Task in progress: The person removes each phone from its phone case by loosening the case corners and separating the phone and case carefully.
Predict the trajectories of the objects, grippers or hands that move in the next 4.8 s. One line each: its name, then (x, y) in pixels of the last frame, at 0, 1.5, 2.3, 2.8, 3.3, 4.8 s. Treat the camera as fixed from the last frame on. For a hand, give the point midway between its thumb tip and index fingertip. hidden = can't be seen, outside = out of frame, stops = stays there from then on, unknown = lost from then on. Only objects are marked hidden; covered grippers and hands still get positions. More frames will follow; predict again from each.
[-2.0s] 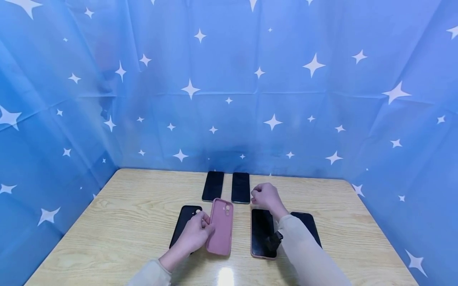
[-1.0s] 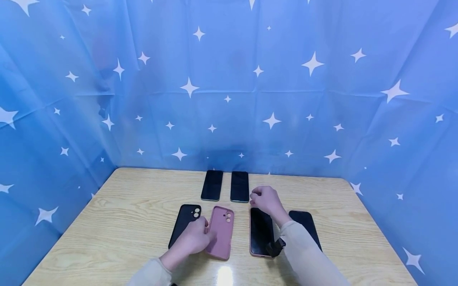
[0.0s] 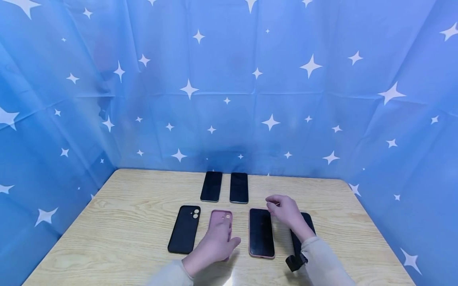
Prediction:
pink phone case: (261, 234) (261, 234) (263, 233) (260, 231) (255, 219) (255, 215)
black smartphone: (261, 233) (261, 233) (263, 232) (261, 229) (255, 218) (255, 214)
left hand: (239, 228) (264, 236) (266, 240) (262, 234) (254, 228) (253, 227)
right hand: (273, 202) (282, 211) (285, 210) (285, 207) (272, 201) (273, 197)

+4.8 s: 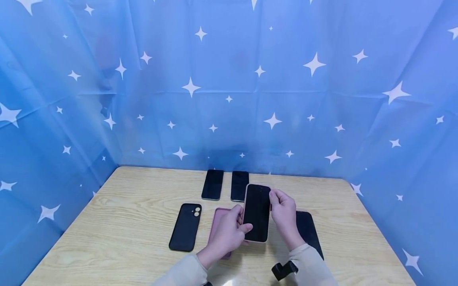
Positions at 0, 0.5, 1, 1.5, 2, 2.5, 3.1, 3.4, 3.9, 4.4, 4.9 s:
pink phone case: (256, 214) (259, 215) (257, 211) (244, 198) (241, 196) (242, 195) (244, 198) (246, 198) (250, 200) (246, 198) (243, 198)
black smartphone: (256, 213) (259, 214) (257, 210) (244, 197) (241, 195) (242, 195) (245, 197) (247, 197) (251, 200) (248, 198) (246, 197)
left hand: (255, 226) (256, 226) (254, 220) (244, 210) (242, 207) (242, 206) (244, 207) (245, 209) (248, 211) (246, 209) (244, 207)
right hand: (275, 196) (281, 197) (278, 190) (262, 211) (258, 211) (259, 209) (261, 212) (264, 216) (266, 218) (266, 215) (259, 223)

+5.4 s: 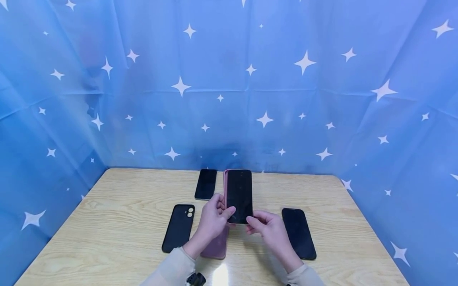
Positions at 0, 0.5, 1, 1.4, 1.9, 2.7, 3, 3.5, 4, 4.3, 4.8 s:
pink phone case: (236, 197) (233, 196) (234, 196) (235, 199) (238, 202) (241, 207) (243, 209) (244, 211) (244, 213) stops
black smartphone: (240, 197) (245, 194) (252, 194) (257, 192) (264, 189) (268, 187) (266, 188) (263, 190) (263, 189) stops
left hand: (238, 207) (234, 205) (235, 205) (236, 208) (238, 211) (240, 216) (243, 218) (243, 220) (243, 221) stops
right hand: (251, 219) (258, 214) (267, 212) (272, 209) (279, 205) (283, 202) (281, 201) (279, 200) stops

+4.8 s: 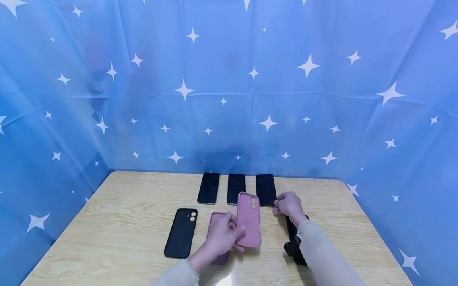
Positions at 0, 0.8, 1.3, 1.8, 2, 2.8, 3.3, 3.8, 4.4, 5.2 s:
pink phone case: (248, 220) (252, 228) (253, 236) (255, 238) stops
black phone case: (301, 238) (301, 238) (301, 238) (301, 238) (301, 238) (301, 238) (301, 238) (303, 240) (301, 237) (286, 223)
black smartphone: (301, 237) (301, 237) (301, 237) (301, 237) (301, 237) (301, 237) (301, 237) (303, 239) (301, 236) (286, 222)
left hand: (248, 227) (253, 234) (255, 242) (254, 246) (253, 246) (262, 237) (277, 237) (282, 239) (281, 236) (275, 229)
right hand: (282, 201) (288, 195) (292, 200) (296, 204) (299, 205) (308, 211) (312, 222) (310, 233) (308, 227) (297, 211)

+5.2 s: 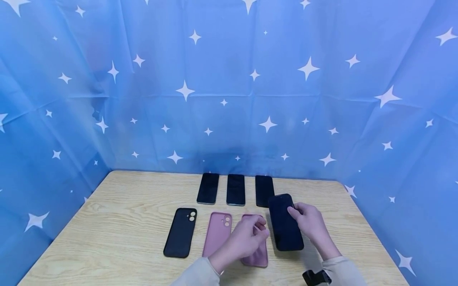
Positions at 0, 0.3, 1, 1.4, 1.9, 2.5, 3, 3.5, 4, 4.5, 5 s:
black phone case: (286, 222) (278, 218) (268, 218) (270, 220) (266, 220) (264, 219) (250, 208) (246, 203) (249, 202) stops
black smartphone: (286, 222) (278, 217) (268, 217) (270, 220) (266, 219) (264, 218) (250, 207) (246, 202) (249, 201) stops
left hand: (275, 229) (273, 228) (272, 231) (273, 234) (268, 232) (265, 228) (253, 220) (250, 217) stops
right hand: (296, 211) (289, 207) (282, 202) (285, 199) (284, 201) (282, 198) (265, 212) (264, 218) (266, 219) (264, 217) (268, 222)

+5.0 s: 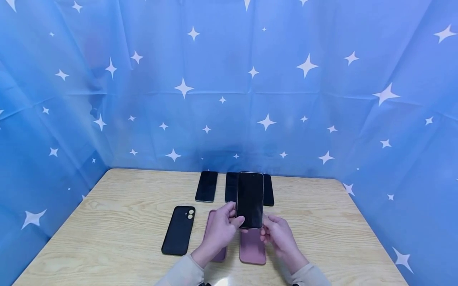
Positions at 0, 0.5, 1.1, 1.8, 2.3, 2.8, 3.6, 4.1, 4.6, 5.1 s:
black phone case: (250, 201) (249, 202) (249, 203) (253, 203) (249, 202) (257, 209) (265, 216) (268, 220) (272, 223) (276, 227)
black smartphone: (250, 200) (249, 201) (250, 202) (254, 202) (263, 199) (274, 195) (290, 189) (294, 188) (295, 190) (295, 192)
left hand: (250, 214) (250, 216) (252, 215) (253, 214) (251, 214) (258, 220) (265, 227) (268, 231) (273, 234) (275, 239)
right hand: (267, 220) (267, 220) (265, 228) (269, 223) (279, 219) (290, 215) (306, 208) (310, 207) stops

